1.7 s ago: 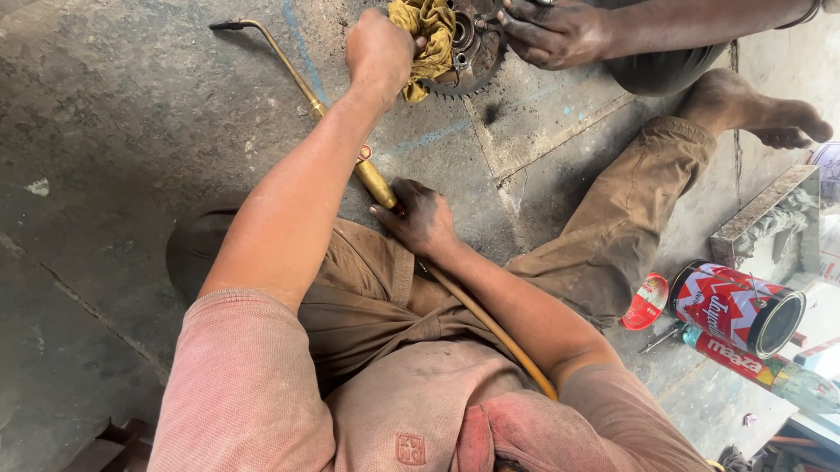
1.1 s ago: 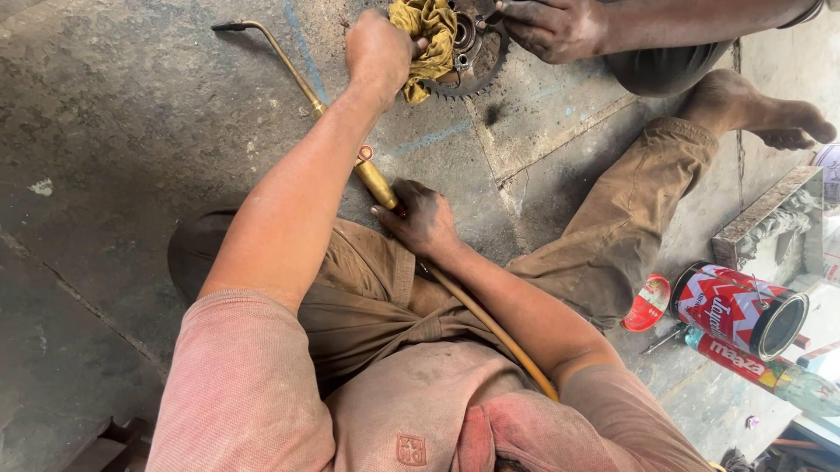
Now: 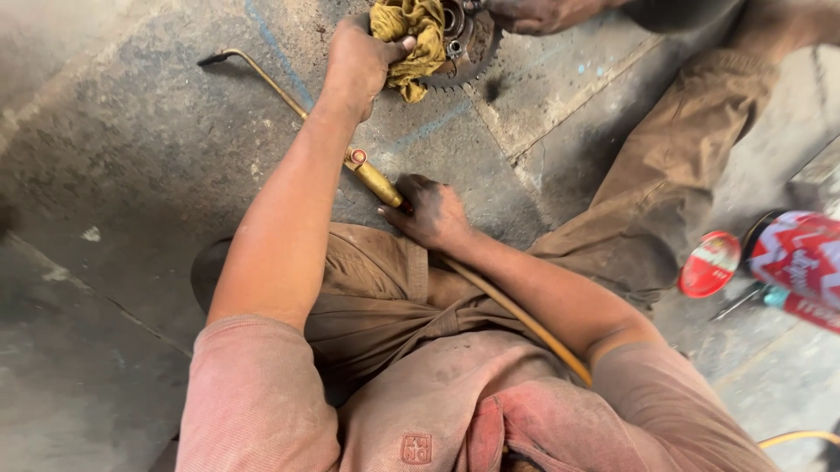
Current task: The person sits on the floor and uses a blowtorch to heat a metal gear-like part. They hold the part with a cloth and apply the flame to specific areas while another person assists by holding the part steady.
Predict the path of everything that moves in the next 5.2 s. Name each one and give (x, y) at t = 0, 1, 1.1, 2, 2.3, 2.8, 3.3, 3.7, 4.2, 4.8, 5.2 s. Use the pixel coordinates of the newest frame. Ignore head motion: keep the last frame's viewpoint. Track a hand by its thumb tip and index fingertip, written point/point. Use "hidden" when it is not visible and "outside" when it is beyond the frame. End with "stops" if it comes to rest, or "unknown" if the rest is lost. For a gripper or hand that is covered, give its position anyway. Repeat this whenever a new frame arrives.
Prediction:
brass gas torch: (356, 161) (352, 163) (350, 164) (349, 162) (349, 160) (349, 156) (343, 155) stops
yellow cloth rag: (415, 37) (406, 45) (405, 44) (406, 44) (411, 39) (407, 38) (400, 37) stops
metal sprocket with hub: (455, 25) (450, 35) (449, 36) (449, 37) (455, 34) (450, 33) (442, 31) (435, 34) stops
left hand: (408, 41)/(398, 25) (392, 53)/(377, 24) (392, 51)/(378, 23) (399, 53)/(386, 23) (404, 47)/(401, 28) (399, 39)/(392, 25) (386, 38)/(386, 23) (379, 42)/(378, 23) (380, 40)/(377, 28) (381, 41)/(379, 29) (384, 46)/(376, 26)

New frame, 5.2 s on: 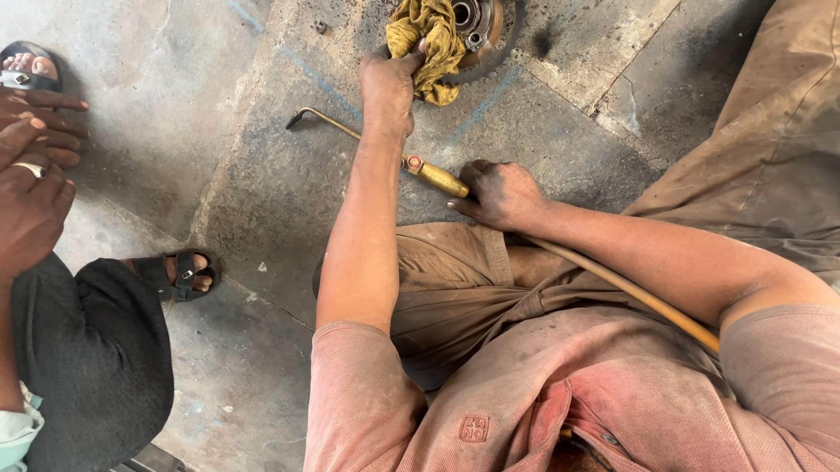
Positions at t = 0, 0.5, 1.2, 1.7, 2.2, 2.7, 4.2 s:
brass gas torch: (413, 164) (415, 167) (419, 171) (425, 171) (422, 169) (438, 172) (446, 165)
yellow cloth rag: (430, 43) (434, 43) (438, 47) (443, 47) (443, 43) (457, 48) (470, 38)
metal sprocket with hub: (466, 17) (469, 14) (474, 18) (477, 19) (478, 14) (491, 16) (502, 2)
left hand: (421, 54)/(412, 37) (423, 54)/(419, 40) (426, 57)/(423, 43) (432, 60)/(421, 46) (432, 52)/(429, 45) (433, 51)/(424, 47) (448, 42)/(445, 39)
right hand: (452, 207)/(470, 182) (453, 208)/(472, 183) (456, 212)/(474, 186) (459, 213)/(476, 186) (459, 210)/(476, 186) (464, 209)/(486, 187) (473, 204)/(492, 181)

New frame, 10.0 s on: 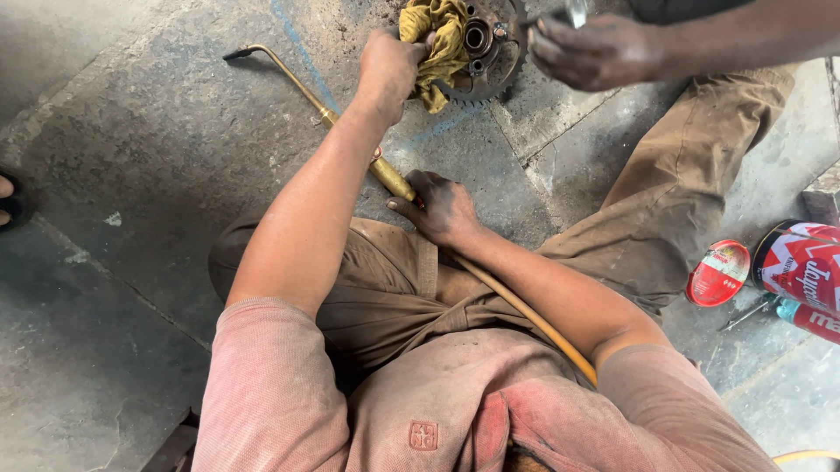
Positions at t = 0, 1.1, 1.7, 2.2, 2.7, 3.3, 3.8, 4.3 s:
brass gas torch: (377, 161) (378, 160) (378, 160) (379, 162) (365, 153) (357, 146) (370, 149) (564, 212)
yellow cloth rag: (440, 43) (441, 41) (440, 45) (442, 45) (414, 41) (410, 40) (352, 42) (280, 44)
metal sprocket with hub: (475, 38) (473, 36) (474, 44) (475, 44) (457, 29) (461, 22) stops
left hand: (420, 44)/(416, 40) (420, 36)/(409, 43) (420, 38)/(406, 48) (419, 40)/(406, 50) (399, 25)/(393, 37) (390, 25)/(369, 24) unknown
right hand: (388, 205)/(411, 189) (388, 202)/(413, 190) (388, 201)/(414, 190) (387, 201)/(414, 190) (385, 205)/(404, 186) (366, 198)/(391, 153) (371, 179)/(369, 138) (558, 240)/(572, 236)

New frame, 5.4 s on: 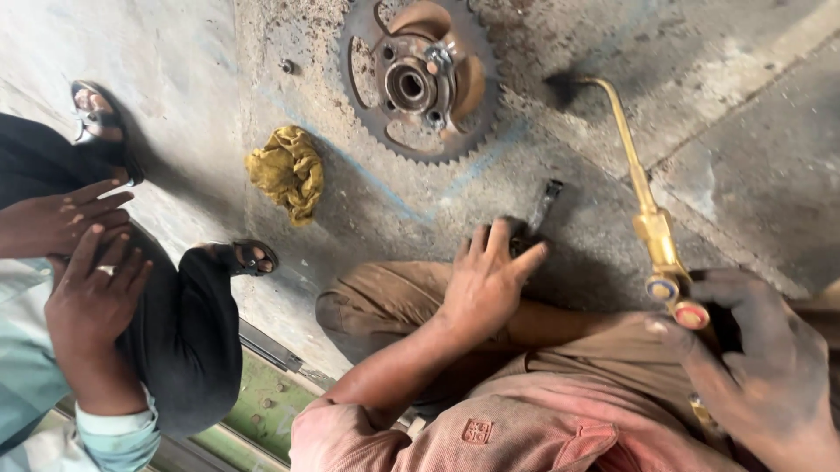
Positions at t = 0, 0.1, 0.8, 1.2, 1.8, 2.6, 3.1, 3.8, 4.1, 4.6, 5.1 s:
brass gas torch: (660, 252) (663, 250) (674, 238) (678, 241) (663, 260) (661, 263) (666, 259) (661, 256) (667, 254) (661, 261) (660, 265)
metal spark lighter: (535, 220) (539, 215) (542, 180) (534, 192) (523, 192) (534, 193) (537, 180) (543, 172) (546, 165) (548, 154) (553, 149)
left hand: (520, 269)/(546, 247) (519, 270)/(550, 247) (555, 283)/(572, 230) (564, 273)/(565, 219) (573, 227)/(564, 179) (573, 232)/(568, 181) (575, 228)/(566, 177) (569, 237)/(572, 182) (576, 238)/(575, 182) (573, 223)/(574, 175) (573, 223)/(572, 180)
right hand: (662, 326)/(705, 291) (668, 327)/(714, 295) (676, 303)/(708, 294) (700, 291)/(717, 290) (668, 302)/(697, 290) (664, 301)/(689, 288) (668, 296)/(691, 283) (659, 295)/(702, 287) (662, 291)/(704, 283) (659, 300)/(691, 289) (661, 301)/(690, 290)

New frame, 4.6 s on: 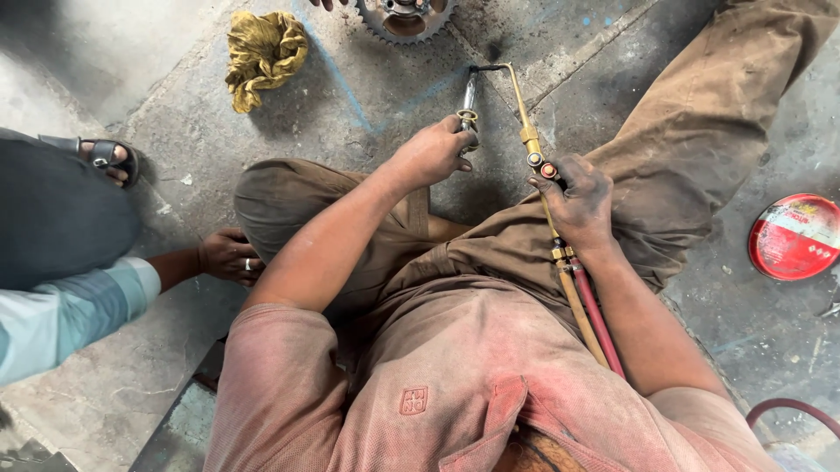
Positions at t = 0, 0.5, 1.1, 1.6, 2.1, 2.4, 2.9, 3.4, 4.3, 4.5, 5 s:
brass gas torch: (532, 146) (532, 146) (533, 147) (544, 147) (596, 160) (615, 154) (614, 163) (615, 167) (604, 153) (589, 149) (574, 141)
left hand: (469, 172)/(473, 140) (469, 170)/(474, 138) (467, 178)/(474, 138) (462, 179)/(470, 143) (416, 60)/(414, 55) (591, 205)/(645, 181) (605, 220)/(634, 184) (606, 219)/(635, 188) (346, 43)/(350, 57) (376, 45)/(380, 54) (377, 56)/(377, 66)
right hand: (528, 178)/(544, 166) (530, 176)/(544, 165) (529, 177)/(544, 167) (544, 176)/(556, 164) (589, 198)/(610, 199) (621, 211)/(627, 204) (609, 217)/(621, 206) (611, 218)/(619, 211) (597, 193)/(609, 171) (584, 187)/(597, 162) (567, 180)/(590, 148)

